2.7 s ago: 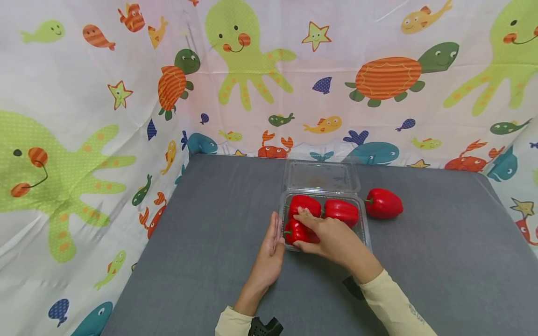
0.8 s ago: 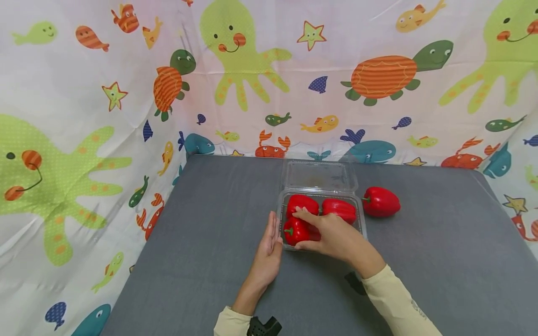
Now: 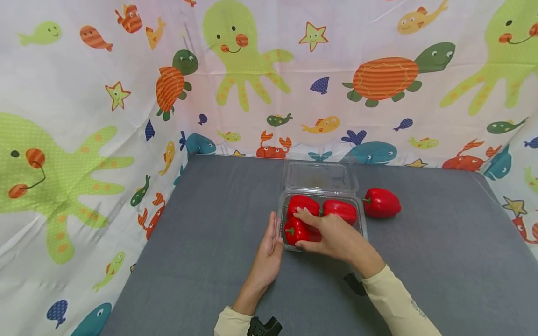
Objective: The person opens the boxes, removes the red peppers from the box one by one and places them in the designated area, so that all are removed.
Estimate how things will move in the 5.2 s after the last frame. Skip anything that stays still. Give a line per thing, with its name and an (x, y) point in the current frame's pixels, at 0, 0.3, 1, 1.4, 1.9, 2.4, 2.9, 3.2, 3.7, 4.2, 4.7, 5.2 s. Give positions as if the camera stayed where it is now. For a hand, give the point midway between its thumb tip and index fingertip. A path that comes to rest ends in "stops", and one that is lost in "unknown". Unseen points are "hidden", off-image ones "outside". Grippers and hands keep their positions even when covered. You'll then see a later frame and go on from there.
red bell pepper: (301, 231) (301, 230) (300, 230) (300, 229) (300, 228) (304, 225) (312, 222) (317, 220) (326, 214) (337, 210) (350, 206) (367, 201)
right hand: (297, 230) (297, 229) (299, 228) (300, 227) (300, 227) (305, 225) (312, 222) (317, 220) (328, 214) (339, 210) (352, 205) (367, 200)

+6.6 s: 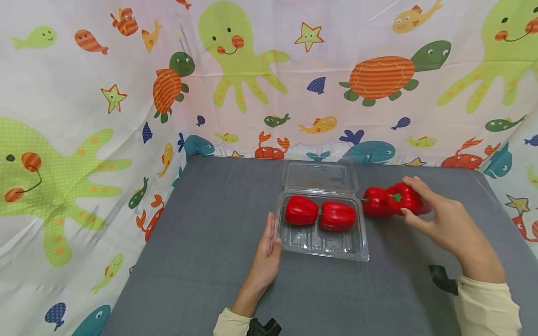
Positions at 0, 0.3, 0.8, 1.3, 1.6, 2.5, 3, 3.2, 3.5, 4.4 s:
red bell pepper: (404, 199) (411, 199) (420, 201) (425, 204) (425, 206) (425, 208) (425, 209) (424, 209) (425, 209) (428, 211)
right hand: (403, 197) (408, 197) (415, 199) (419, 203) (419, 204) (417, 206) (416, 206) (418, 206) (420, 205) (394, 200)

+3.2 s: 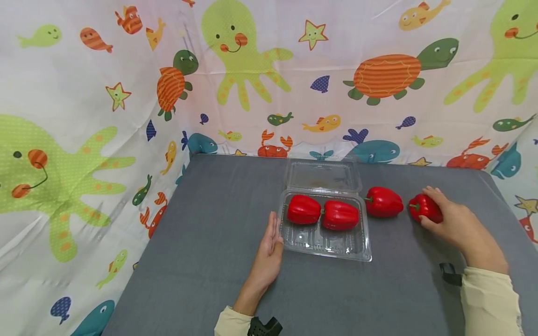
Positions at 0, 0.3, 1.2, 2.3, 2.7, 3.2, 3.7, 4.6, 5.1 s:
right hand: (423, 206) (424, 206) (398, 200) (345, 210) (338, 213) stops

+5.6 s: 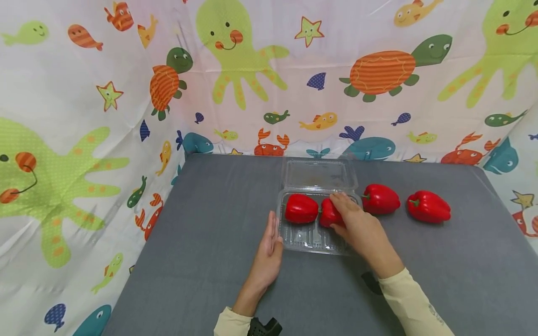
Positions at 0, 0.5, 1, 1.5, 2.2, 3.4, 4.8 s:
red bell pepper: (337, 213) (338, 212) (339, 210) (341, 209) (347, 205) (376, 205) (388, 221)
right hand: (332, 212) (331, 212) (333, 212) (335, 211) (345, 208) (377, 207) (388, 222)

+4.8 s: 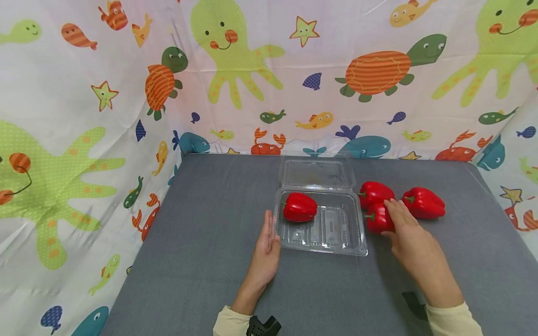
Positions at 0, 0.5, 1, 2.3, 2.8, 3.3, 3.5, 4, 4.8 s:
red bell pepper: (384, 218) (383, 224) (383, 227) (385, 228) stops
right hand: (384, 220) (380, 224) (379, 227) (378, 226) (354, 215) (325, 207) (315, 205) (303, 209) (297, 210)

